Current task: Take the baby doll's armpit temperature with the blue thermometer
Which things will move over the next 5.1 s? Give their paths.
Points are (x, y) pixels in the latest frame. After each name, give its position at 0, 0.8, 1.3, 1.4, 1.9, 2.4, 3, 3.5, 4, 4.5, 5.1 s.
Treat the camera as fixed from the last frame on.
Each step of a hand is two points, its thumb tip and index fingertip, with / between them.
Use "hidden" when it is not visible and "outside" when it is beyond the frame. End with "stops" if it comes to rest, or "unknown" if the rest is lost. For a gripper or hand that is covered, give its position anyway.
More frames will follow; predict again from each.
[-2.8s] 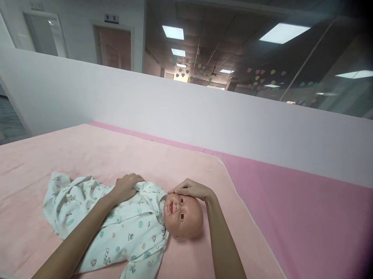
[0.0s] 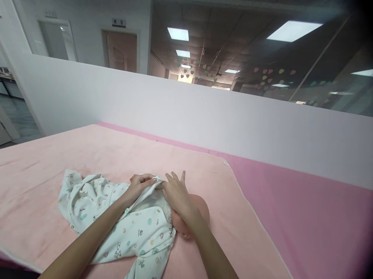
thermometer with blue cap: hidden (187, 178) (182, 171) (182, 175) (196, 254) (191, 270) (195, 266) stops
baby doll in white patterned onesie: (139, 218) (139, 217) (138, 218) (137, 219) (129, 220) (128, 221) (130, 220) (130, 219) (131, 217) (134, 220) (135, 219)
left hand: (158, 179)/(159, 182) (155, 180)/(147, 182) (160, 197)/(164, 199) (162, 202)/(165, 206) (162, 205)/(165, 199) (157, 203)/(161, 200) (158, 196)/(160, 195) (158, 205)/(162, 200) (155, 215)/(163, 209) (154, 208)/(160, 202) (154, 208)/(156, 208)
right hand: (164, 187)/(161, 187) (201, 165)/(199, 168) (204, 163)/(202, 164) (205, 169)/(204, 169) (219, 274)/(222, 266) outside/(191, 273) (160, 218)/(154, 211) (158, 212)/(155, 204) (159, 213)/(155, 210) (161, 212)/(159, 204) (160, 212)/(156, 210)

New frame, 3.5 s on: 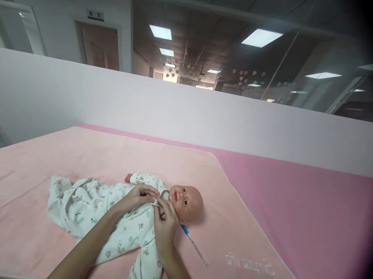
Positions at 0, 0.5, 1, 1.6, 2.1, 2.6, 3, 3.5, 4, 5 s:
left hand: (157, 198)/(160, 194) (155, 208)/(161, 202) (153, 201)/(158, 196) (154, 201)/(156, 201) (151, 196)/(152, 194) (130, 216)/(133, 207) (111, 204)/(120, 194) (142, 202)/(147, 197) (143, 202)/(145, 194) (140, 206)/(144, 201)
right hand: (157, 204)/(154, 198) (158, 205)/(154, 203) (160, 204)/(158, 197) (159, 204)/(155, 203) (159, 206)/(154, 204) (142, 211)/(135, 205) (148, 208)/(140, 203) (147, 207)/(140, 205) (145, 206)/(141, 201) (154, 201)/(153, 197)

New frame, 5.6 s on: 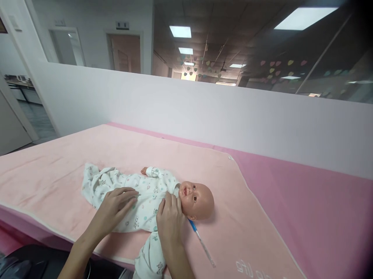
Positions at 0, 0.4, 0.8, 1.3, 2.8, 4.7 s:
thermometer with blue cap: (202, 243) (202, 243) (202, 243) (202, 243) (202, 243) (221, 195)
left hand: (136, 199)/(139, 195) (136, 195)/(141, 194) (137, 197)/(139, 199) (135, 198)/(141, 195) (128, 191)/(126, 194) outside/(152, 268)
right hand: (167, 199)/(165, 194) (138, 203)/(136, 200) (140, 205)/(138, 203) (139, 198)/(139, 198) (153, 195)/(151, 189) (240, 203)/(240, 220)

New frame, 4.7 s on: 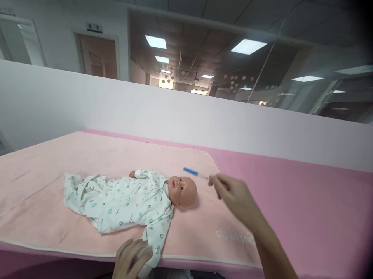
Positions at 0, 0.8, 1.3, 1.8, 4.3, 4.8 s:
thermometer with blue cap: (200, 175) (175, 156) (193, 141) (196, 131) (195, 222) (190, 224)
left hand: (152, 274)/(152, 250) (122, 237)/(143, 217) (121, 249)/(126, 226) (124, 248)/(125, 228) unknown
right hand: (213, 177)/(214, 190) (179, 153)/(193, 166) (182, 145)/(193, 158) (184, 134)/(197, 148) (206, 219)/(203, 233) (195, 225)/(198, 234)

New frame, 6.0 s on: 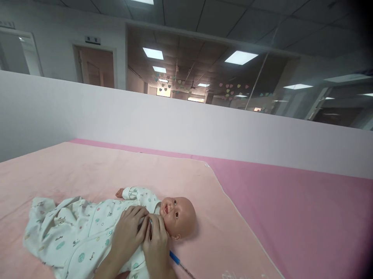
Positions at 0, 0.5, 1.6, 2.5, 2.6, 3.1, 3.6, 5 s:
left hand: (147, 217)/(149, 220) (148, 214)/(150, 217) (133, 224)/(135, 220) (125, 221)/(129, 220) (125, 221)/(129, 219) (124, 221)/(129, 216) (122, 227)/(125, 219) (103, 229)/(107, 229)
right hand: (150, 222)/(145, 219) (151, 222)/(145, 215) (154, 223)/(148, 218) (129, 229)/(121, 223) (128, 228)/(120, 224) (127, 228)/(119, 225) (128, 226)/(126, 216) (107, 239)/(105, 235)

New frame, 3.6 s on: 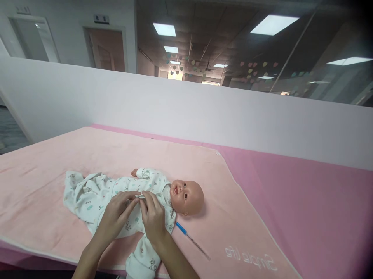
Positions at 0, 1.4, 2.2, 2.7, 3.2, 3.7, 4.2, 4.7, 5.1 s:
thermometer with blue cap: (192, 240) (192, 240) (192, 240) (192, 240) (192, 240) (192, 240) (193, 214) hidden hidden
left hand: (137, 200)/(140, 194) (122, 199)/(126, 200) (125, 199)/(125, 204) (124, 198)/(126, 197) (123, 202)/(126, 200) (160, 193)/(165, 193) (151, 170)/(153, 167) (153, 176)/(155, 172) (145, 175)/(156, 165)
right hand: (142, 200)/(141, 192) (126, 208)/(124, 205) (128, 205)/(126, 204) (128, 206)/(123, 202) (131, 204)/(128, 203) (198, 236)/(196, 229) (203, 224)/(198, 222) (162, 175)/(160, 176) (168, 174)/(164, 174)

